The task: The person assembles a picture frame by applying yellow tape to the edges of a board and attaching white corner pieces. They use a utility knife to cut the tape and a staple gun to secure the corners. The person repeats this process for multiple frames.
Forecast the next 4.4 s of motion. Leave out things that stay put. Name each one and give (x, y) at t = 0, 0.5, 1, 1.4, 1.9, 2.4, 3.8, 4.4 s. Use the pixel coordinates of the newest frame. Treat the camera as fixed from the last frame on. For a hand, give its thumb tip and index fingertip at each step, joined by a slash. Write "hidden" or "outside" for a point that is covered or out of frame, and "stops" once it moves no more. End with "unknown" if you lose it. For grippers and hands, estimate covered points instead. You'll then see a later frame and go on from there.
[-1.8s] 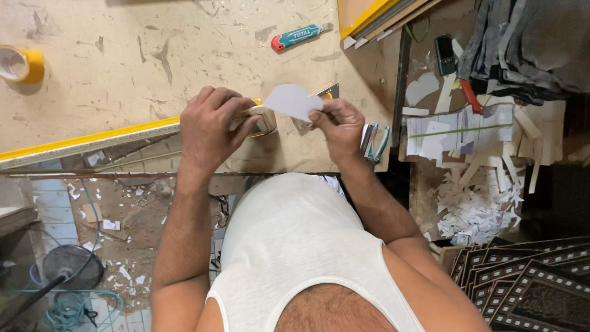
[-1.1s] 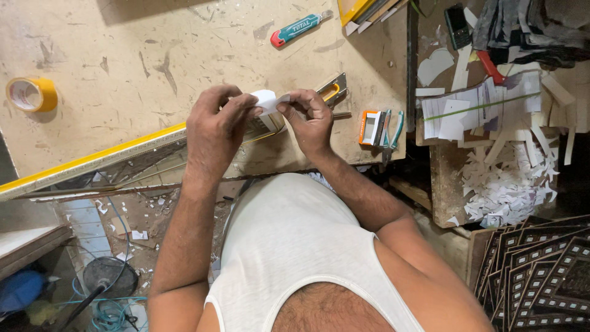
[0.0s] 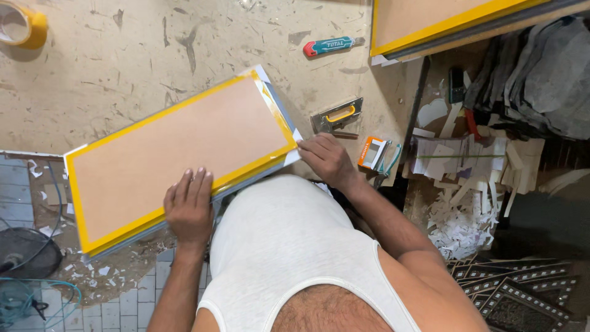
gold calligraphy picture frame with yellow-taped back: (180, 157) (171, 139) (167, 139) (166, 140) (162, 143) (169, 148) (288, 167) (319, 223)
white paper corner piece: (293, 149) (288, 129) (289, 130) (287, 129) (286, 129) (287, 119) (355, 130) hidden
white paper corner piece: (431, 113) (431, 113) (431, 113) (431, 113) (431, 113) (431, 113) (435, 113) (390, 103)
metal staple gun with yellow handle: (336, 116) (336, 116) (330, 132) (305, 140) (306, 139) (339, 116) stops
left hand: (204, 189)/(208, 176) (272, 158)/(273, 122) (288, 142)/(284, 131) (287, 140)/(284, 130) (279, 140)/(273, 114) (101, 208)/(73, 212) (291, 194)/(270, 181) (352, 198)/(346, 198)
right hand: (302, 156)/(303, 151) (295, 139)/(291, 132) (327, 149)/(334, 134) (301, 148)/(311, 145) (293, 143)/(310, 140) (281, 152)/(278, 134) (441, 115)/(445, 112) (458, 148)/(459, 130)

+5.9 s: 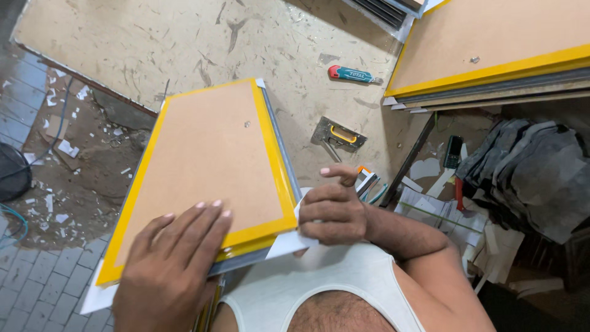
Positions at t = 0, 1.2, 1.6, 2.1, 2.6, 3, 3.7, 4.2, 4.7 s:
gold calligraphy picture frame with yellow-taped back: (207, 166) (215, 123) (216, 120) (216, 120) (206, 113) (218, 167) (527, 77) (519, 41) (513, 48)
white paper corner piece: (261, 83) hidden hidden hidden hidden (259, 85) (374, 140) (376, 116) (374, 120)
white paper corner piece: (293, 240) (284, 151) (284, 148) (285, 149) (282, 156) (316, 232) (526, 128) outside outside
metal staple gun with yellow handle: (337, 136) (332, 148) (311, 158) (310, 159) (330, 142) (338, 145) stops
left hand: (210, 264)/(220, 211) (290, 161)/(284, 151) (289, 161)/(285, 150) (291, 164)/(286, 147) (238, 176)/(251, 155) (206, 295)/(221, 241) (162, 117)/(148, 91) (216, 65)/(220, 41) (343, 66)/(352, 61)
right hand: (292, 246)/(304, 226) (323, 163)/(333, 153) (302, 167)/(314, 165) (292, 166)/(308, 166) (313, 151)/(322, 133) (270, 150)/(262, 135) (554, 118)/(569, 129) (522, 53)/(529, 75) (508, 78)/(523, 110)

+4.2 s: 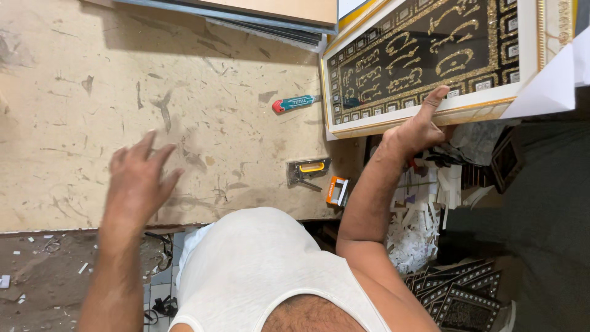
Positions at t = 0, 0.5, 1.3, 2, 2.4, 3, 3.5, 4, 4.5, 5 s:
gold calligraphy picture frame with yellow-taped back: (429, 60) (425, 65) (407, 69) stops
white paper corner piece: (546, 90) (551, 122) hidden hidden hidden hidden hidden hidden (543, 105) (543, 105)
teal and red utility knife: (295, 103) (299, 102) (167, 80) stops
roll of yellow tape: hidden hidden outside outside (72, 290) (184, 298) (229, 275) (251, 254) (251, 242) (248, 241)
gray-edged picture frame with brown backing: (240, 9) (240, 9) outside (173, 16) (235, 182) (180, 214) (174, 219) stops
left hand: (182, 173)/(174, 147) (290, 110)/(296, 102) outside outside (66, 284)/(50, 286) (179, 292)/(171, 293) (229, 272)/(221, 271) (257, 253)/(241, 245) (252, 233)/(248, 233) (249, 230)/(249, 231)
right hand: (444, 91)/(448, 93) (439, 108)/(452, 120) outside (274, 65)/(271, 60) (338, 190)/(321, 165) (259, 209)/(255, 203) (249, 241)/(251, 233) (253, 225)/(257, 221) (257, 155)/(259, 150) (256, 151)/(258, 147)

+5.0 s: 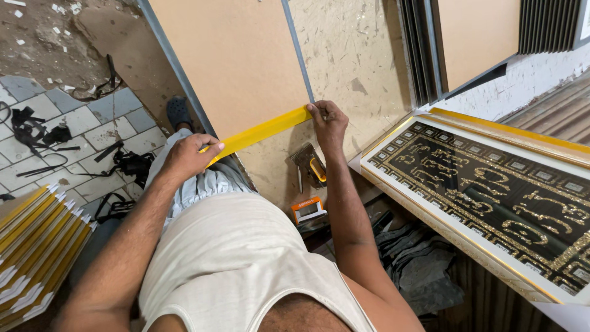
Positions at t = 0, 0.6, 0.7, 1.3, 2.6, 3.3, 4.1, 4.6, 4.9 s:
teal and red utility knife: outside outside outside outside (233, 153) (247, 162) (261, 34) stops
roll of yellow tape: (208, 153) (209, 152) (209, 153) (209, 151) (201, 150) (203, 154) (210, 121) (205, 127) (211, 127)
gray-edged picture frame with brown backing: (235, 51) (235, 51) (235, 51) (235, 51) (235, 51) (235, 51) (235, 51) (235, 51) (213, 15)
left hand: (222, 146)/(218, 148) (222, 145)/(218, 147) (222, 145)/(218, 145) (222, 141)/(218, 142) (207, 138)/(207, 134) (208, 138)/(207, 135) (238, 146)/(235, 124) (224, 149)/(224, 134) (224, 150)/(227, 135)
right hand: (309, 104)/(313, 104) (246, 148)/(253, 117) (221, 178)/(225, 138) (294, 32)/outside (222, 168)/(228, 149) (234, 175)/(242, 170) (255, 137)/(235, 127) (296, 121)/(284, 108) (245, 145)/(234, 132)

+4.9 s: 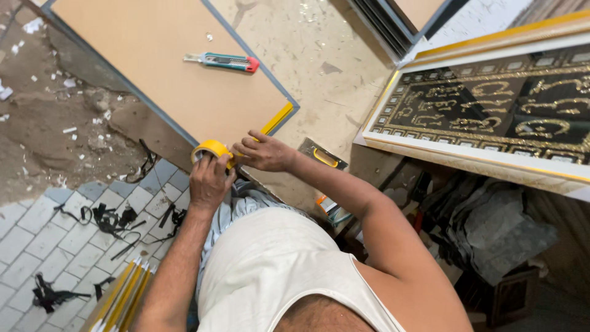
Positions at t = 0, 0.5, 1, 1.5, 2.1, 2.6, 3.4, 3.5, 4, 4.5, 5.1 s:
roll of yellow tape: (212, 154) (227, 153) (226, 149) (157, 85) outside outside (11, 12) (11, 9) (28, 18) stops
gray-edged picture frame with brown backing: (175, 65) (187, 56) (181, 57) stops
left hand: (232, 169)/(226, 154) (246, 168)/(240, 152) (234, 156)/(231, 137) (165, 107)/(186, 77) outside (24, 25)/(27, 28) (37, 23)/(42, 25) (37, 22)/(42, 24) (42, 22)/(50, 23) (45, 25)/(54, 25) (47, 28)/(46, 24)
right hand: (246, 157)/(231, 150) (297, 112)/(298, 108) (258, 157)/(260, 147) (183, 106)/(191, 102) (232, 166)/(234, 169) (230, 154)/(233, 158) (229, 147)/(231, 151) (230, 148)/(231, 152) (202, 121)/(217, 119) (61, 79)/(89, 48) (202, 55)/(207, 28)

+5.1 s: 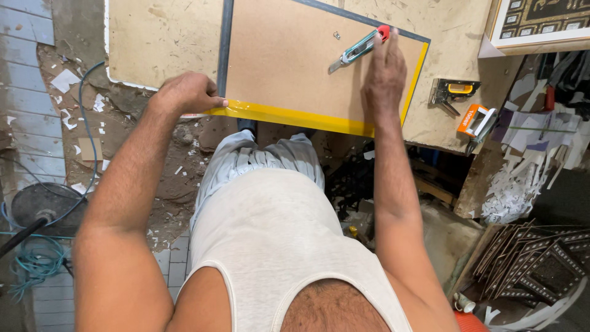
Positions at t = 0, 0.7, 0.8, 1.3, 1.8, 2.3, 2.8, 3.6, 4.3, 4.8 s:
teal and red utility knife: (362, 47) (242, 124) (241, 125) (257, 137) (298, 45) stops
roll of yellow tape: (208, 110) (214, 109) (213, 111) (212, 110) (188, 105) (208, 70) (220, 86) (232, 95) (228, 93) (214, 100)
left hand: (225, 106)/(214, 103) (219, 101)/(221, 95) (219, 100)/(221, 93) (219, 100)/(219, 96) (207, 110)/(193, 88) (237, 107)/(231, 75) (240, 106)/(241, 89) (250, 104)/(250, 80) (247, 107)/(239, 78) (227, 99)/(208, 84)
right hand: (373, 56)/(378, 28) (233, 135)/(239, 105) (231, 135)/(237, 105) (248, 138)/(240, 121) (249, 102)/(243, 84) (242, 109)/(234, 92) (363, 128)/(365, 116) (264, 116)/(252, 95) (428, 132)/(438, 122) (307, 106)/(305, 87)

